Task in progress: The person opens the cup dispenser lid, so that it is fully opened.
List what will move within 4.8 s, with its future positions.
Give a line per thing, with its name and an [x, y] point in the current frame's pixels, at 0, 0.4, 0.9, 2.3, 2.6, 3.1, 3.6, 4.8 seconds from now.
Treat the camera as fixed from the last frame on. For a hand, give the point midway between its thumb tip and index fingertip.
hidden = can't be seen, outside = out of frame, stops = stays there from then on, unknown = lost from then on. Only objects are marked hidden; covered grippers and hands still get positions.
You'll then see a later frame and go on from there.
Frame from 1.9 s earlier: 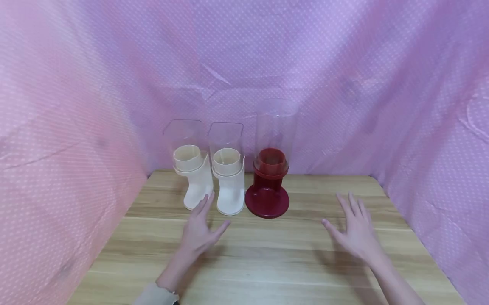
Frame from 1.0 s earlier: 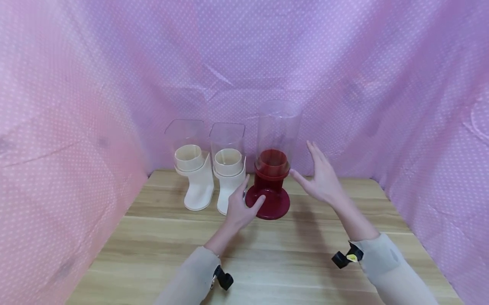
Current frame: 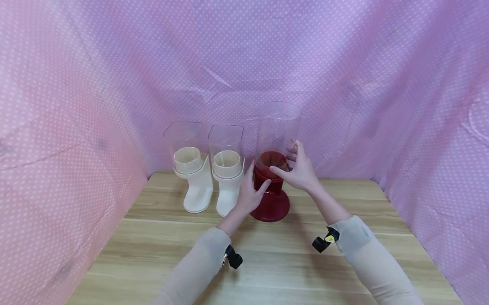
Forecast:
red cup dispenser base: [271, 188] [274, 195] [279, 215] [275, 246] stops
clear round dispenser cover: [277, 139] [283, 141] [295, 154] [286, 187] [289, 187] stops
left hand: [260, 170] [265, 177] [271, 195] [262, 225] [273, 224] [277, 227] stops
right hand: [281, 154] [287, 158] [297, 175] [291, 208] [293, 191] [290, 191] [297, 184] [294, 182]

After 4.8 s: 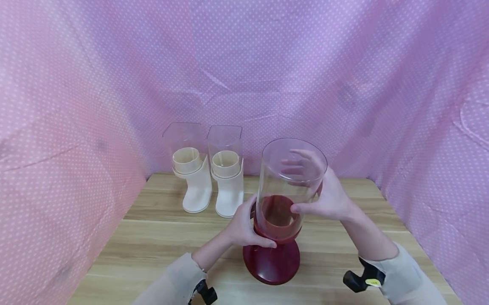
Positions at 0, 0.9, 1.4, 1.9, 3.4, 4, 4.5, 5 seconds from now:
clear round dispenser cover: [288, 186] [289, 182] [292, 183] [324, 153] [356, 160] [350, 168] [345, 177] [341, 183]
right hand: [290, 181] [289, 172] [295, 174] [331, 136] [361, 144] [357, 155] [354, 163] [349, 171]

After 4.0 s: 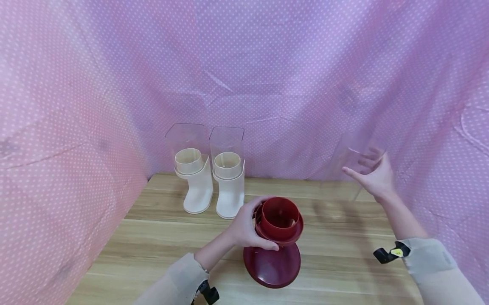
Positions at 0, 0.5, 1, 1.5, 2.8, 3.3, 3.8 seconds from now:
red cup dispenser base: [277, 245] [277, 245] [276, 245] [277, 246] [286, 253] [287, 253] [283, 235]
clear round dispenser cover: [352, 170] [347, 179] [342, 186] stops
left hand: [277, 224] [276, 224] [277, 224] [277, 226] [285, 232] [289, 222] [286, 207]
right hand: [358, 158] [356, 166] [351, 173] [348, 178] [356, 171] [350, 175] [348, 174]

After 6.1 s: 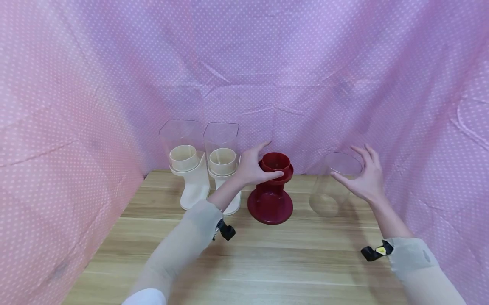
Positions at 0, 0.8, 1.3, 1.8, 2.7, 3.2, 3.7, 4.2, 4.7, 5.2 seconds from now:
cream cup dispenser base: [225, 180] [225, 180] [225, 180] [225, 180] [225, 178] [230, 184] [254, 198] [266, 216] [267, 227] [267, 233]
clear squarish dispenser cover: [222, 145] [222, 145] [222, 145] [222, 145] [223, 141] [230, 139] [257, 150] [272, 169] [274, 182] [274, 188]
left hand: [274, 156] [208, 124] [206, 130] [207, 135] [214, 138] [215, 138] [235, 153] [251, 173] [254, 188] [255, 194]
right hand: [343, 161] [278, 136] [239, 135] [229, 135] [227, 139] [236, 138] [267, 153] [283, 176] [286, 191] [285, 197]

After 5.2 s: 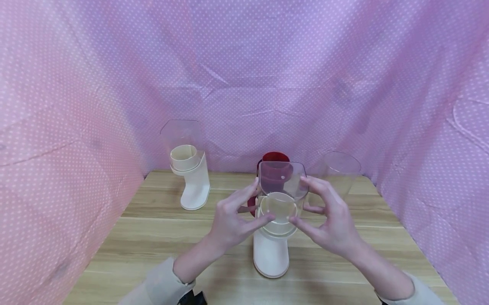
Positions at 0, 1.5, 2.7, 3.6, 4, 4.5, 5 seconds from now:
cream cup dispenser base: [274, 236] [270, 233] [268, 234] [268, 233] [266, 232] stops
clear squarish dispenser cover: [281, 191] [277, 191] [275, 190] [274, 189] stops
left hand: [266, 200] [257, 192] [257, 199] [258, 201] [257, 207] [261, 208] [258, 202]
right hand: [296, 201] [298, 191] [292, 190] stops

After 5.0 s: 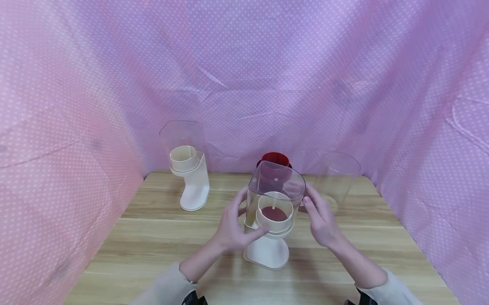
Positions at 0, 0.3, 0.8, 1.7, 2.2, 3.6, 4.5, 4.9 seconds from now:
clear squarish dispenser cover: [274, 191] [274, 192] [277, 193] [280, 195] [278, 193] [277, 193] [280, 191] [287, 186]
left hand: [261, 208] [263, 209] [265, 218] [267, 223] [263, 222] [267, 216] [267, 218] [267, 220]
right hand: [297, 192] [297, 194] [302, 169] [262, 190] [262, 190] [262, 189] [263, 188] [272, 176]

